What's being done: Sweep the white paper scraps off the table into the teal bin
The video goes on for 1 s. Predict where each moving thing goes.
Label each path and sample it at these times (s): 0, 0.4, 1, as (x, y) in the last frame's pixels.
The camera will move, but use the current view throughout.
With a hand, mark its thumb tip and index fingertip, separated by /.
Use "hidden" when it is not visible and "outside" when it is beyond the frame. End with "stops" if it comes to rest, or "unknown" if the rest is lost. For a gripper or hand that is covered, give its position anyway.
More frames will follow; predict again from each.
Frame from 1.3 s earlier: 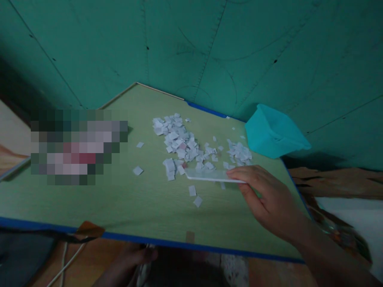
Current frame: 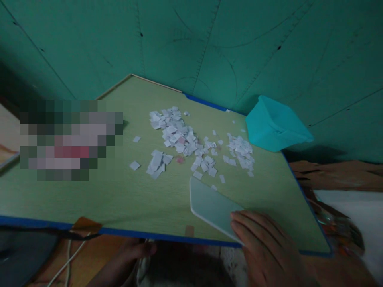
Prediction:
white flat plastic scraper: (215, 210) (223, 204) (254, 186)
right hand: (256, 240)/(231, 229) (260, 233)/(239, 222) (276, 208)/(267, 196)

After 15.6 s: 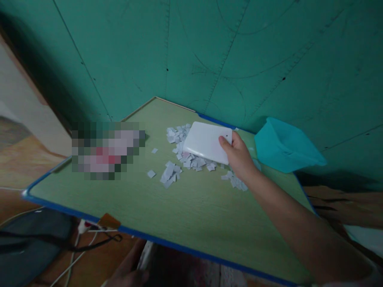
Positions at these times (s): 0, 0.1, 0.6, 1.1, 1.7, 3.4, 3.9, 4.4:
white flat plastic scraper: (208, 142) (207, 142) (209, 139) (204, 144) (209, 153) (218, 194) (209, 210) (206, 214)
patterned rectangular waste bin: (189, 269) (189, 269) (189, 269) (190, 268) (193, 270) hidden hidden outside
left hand: (143, 263)/(147, 230) (144, 264)/(148, 229) (146, 264)/(154, 228) (145, 265)/(156, 229) (145, 267)/(153, 233) unknown
right hand: (219, 136)/(219, 134) (218, 136)/(217, 134) (220, 134)/(219, 132) (215, 137)/(215, 135) (220, 144)/(219, 142) (232, 194)/(234, 191) (223, 207)/(225, 202) (219, 211)/(219, 203)

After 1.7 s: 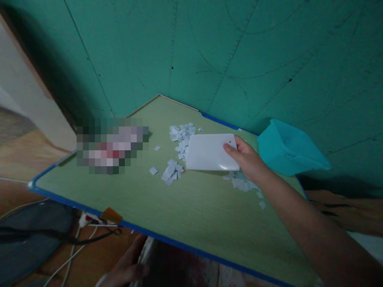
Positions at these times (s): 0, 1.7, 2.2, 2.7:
white flat plastic scraper: (212, 152) (219, 194) (210, 209) (207, 213)
patterned rectangular waste bin: (191, 268) hidden hidden outside
right hand: (223, 144)/(221, 142) (233, 195)/(235, 192) (224, 207)/(226, 202) (220, 211)/(220, 203)

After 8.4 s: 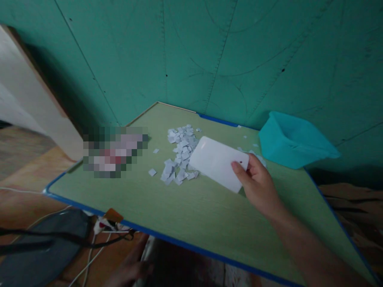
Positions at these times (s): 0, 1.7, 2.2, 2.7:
white flat plastic scraper: (219, 163) (222, 172) (221, 178) (223, 187)
right hand: (232, 165)/(231, 164) (239, 166)/(237, 161) (236, 170)/(235, 168) (236, 174)/(236, 173)

